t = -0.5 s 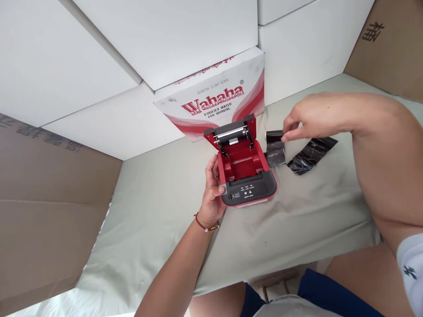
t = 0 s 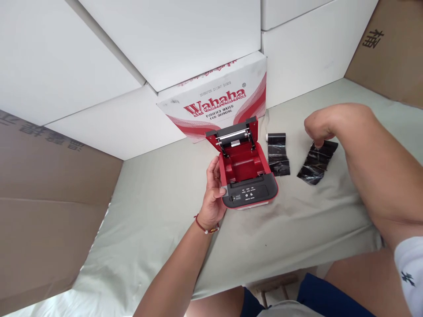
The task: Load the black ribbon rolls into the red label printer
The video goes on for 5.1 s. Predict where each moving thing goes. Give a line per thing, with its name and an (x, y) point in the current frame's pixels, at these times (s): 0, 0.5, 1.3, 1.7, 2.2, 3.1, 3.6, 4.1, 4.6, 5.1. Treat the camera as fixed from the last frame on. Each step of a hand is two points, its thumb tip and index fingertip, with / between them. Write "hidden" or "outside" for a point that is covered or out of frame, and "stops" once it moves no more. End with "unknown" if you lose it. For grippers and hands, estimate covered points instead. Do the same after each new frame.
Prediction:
black ribbon roll: (324, 149) (306, 146) (240, 161) (243, 164) (243, 166) (243, 170) (247, 189) (247, 192) (247, 192) (237, 176)
left hand: (225, 187)/(218, 157) (225, 186)/(218, 157) (227, 186)/(219, 156) (228, 188)/(220, 156) (224, 186)/(217, 162) (253, 204)/(265, 197) (250, 207)/(262, 200) (227, 190)/(209, 156) (229, 189)/(211, 147) (230, 188)/(222, 153)
right hand: (311, 140)/(319, 133) (287, 130)/(290, 126) (239, 160)/(234, 157) (242, 158)/(233, 156) unknown

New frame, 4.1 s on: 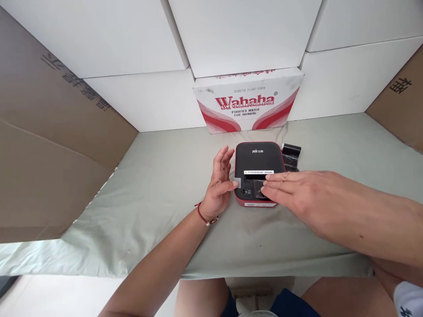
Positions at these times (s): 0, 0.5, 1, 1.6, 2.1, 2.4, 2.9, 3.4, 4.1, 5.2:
black ribbon roll: (291, 153) (291, 153) (291, 153) (291, 153) (291, 153) (290, 152) (288, 165) (273, 175) (253, 168) (262, 187)
black ribbon roll: (259, 188) (259, 188) (251, 173) (244, 166) (295, 182) (310, 186) stops
left hand: (238, 183)/(228, 148) (242, 182)/(232, 140) (242, 182)/(240, 148) (241, 181)/(242, 151) (240, 179)/(241, 151) (240, 180)/(241, 151) (241, 180)/(242, 151) (241, 179)/(241, 151) (242, 180)/(243, 151) (225, 164)/(242, 161)
right hand: (285, 198)/(265, 198) (287, 209)/(273, 210) (267, 176)/(261, 179) (277, 144)/(291, 158) unknown

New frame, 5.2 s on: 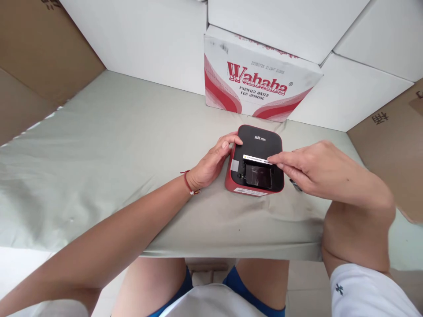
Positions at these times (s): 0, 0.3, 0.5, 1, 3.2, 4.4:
black ribbon roll: (300, 184) (300, 184) (300, 184) (300, 184) (300, 178) (249, 158)
left hand: (227, 143)/(240, 146) (236, 161)/(239, 147) (239, 165)/(240, 145) (236, 167)/(233, 122) (236, 163)/(240, 136) (239, 170)/(240, 138)

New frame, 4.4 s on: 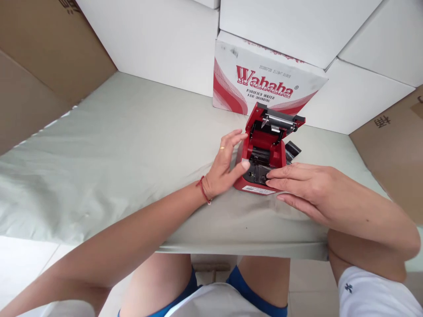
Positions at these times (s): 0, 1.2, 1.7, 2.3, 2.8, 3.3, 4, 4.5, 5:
black ribbon roll: (292, 151) (292, 151) (292, 151) (292, 151) (292, 151) (292, 151) (287, 150) (294, 177) (263, 148)
black ribbon roll: (260, 157) (265, 174) (265, 173) (265, 173) (262, 158) (284, 142) (320, 172) stops
left hand: (248, 168)/(250, 138) (259, 189)/(272, 182) (239, 163)/(238, 136) (240, 166)/(241, 130) (242, 163)/(243, 137) (242, 163)/(244, 138) (244, 162)/(243, 138) stops
right hand: (280, 190)/(263, 188) (288, 168)/(283, 176) (282, 193)/(266, 195) (276, 188)/(268, 194) (265, 170)/(261, 174) (324, 129)/(320, 135) (290, 150)/(291, 147) (304, 184)/(284, 177) (268, 152)/(260, 142)

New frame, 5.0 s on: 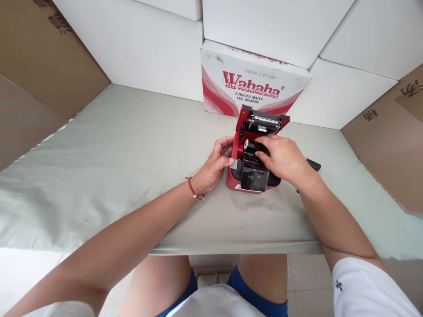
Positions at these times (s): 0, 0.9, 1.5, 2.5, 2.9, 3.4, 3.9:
black ribbon roll: (254, 148) (251, 146) (252, 144) (240, 156) (253, 172) stops
left hand: (235, 160)/(234, 140) (235, 160)/(235, 140) (236, 160)/(237, 140) (239, 164)/(236, 146) (248, 189)/(259, 189) (248, 188)/(258, 188) (225, 151)/(242, 140)
right hand: (259, 151)/(252, 142) (259, 143)/(253, 142) (256, 150)/(253, 143) (260, 185)/(249, 175) (291, 121)/(293, 106) (275, 162)/(263, 154) (276, 169)/(260, 158)

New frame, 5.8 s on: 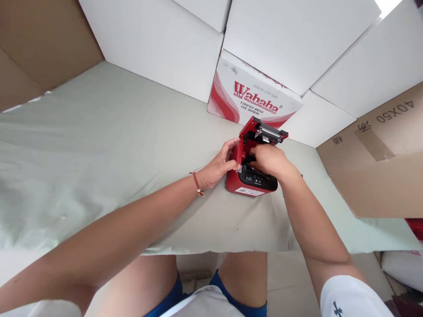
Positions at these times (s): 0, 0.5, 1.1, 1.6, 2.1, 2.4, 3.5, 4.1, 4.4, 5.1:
black ribbon roll: (250, 158) (293, 174) (266, 201) stops
black ribbon roll: (294, 178) (294, 178) (290, 176) (263, 157) (251, 153) (246, 158) (258, 176) (257, 177) (257, 177) (253, 165)
left hand: (238, 168)/(242, 140) (239, 167)/(242, 141) (241, 167)/(242, 142) (240, 167)/(242, 142) (239, 167)/(243, 142) (237, 165)/(241, 145) (252, 193)/(269, 191) (242, 166)/(249, 156) (240, 167)/(236, 135) (242, 169)/(241, 136)
right hand: (250, 165)/(249, 162) (291, 179)/(291, 178) (291, 177)/(290, 175) (267, 165)/(257, 155) (252, 157)/(244, 150) (266, 183)/(256, 176) (269, 167)/(260, 169) (274, 171)/(258, 170) (266, 186)/(252, 183) (271, 174)/(260, 181)

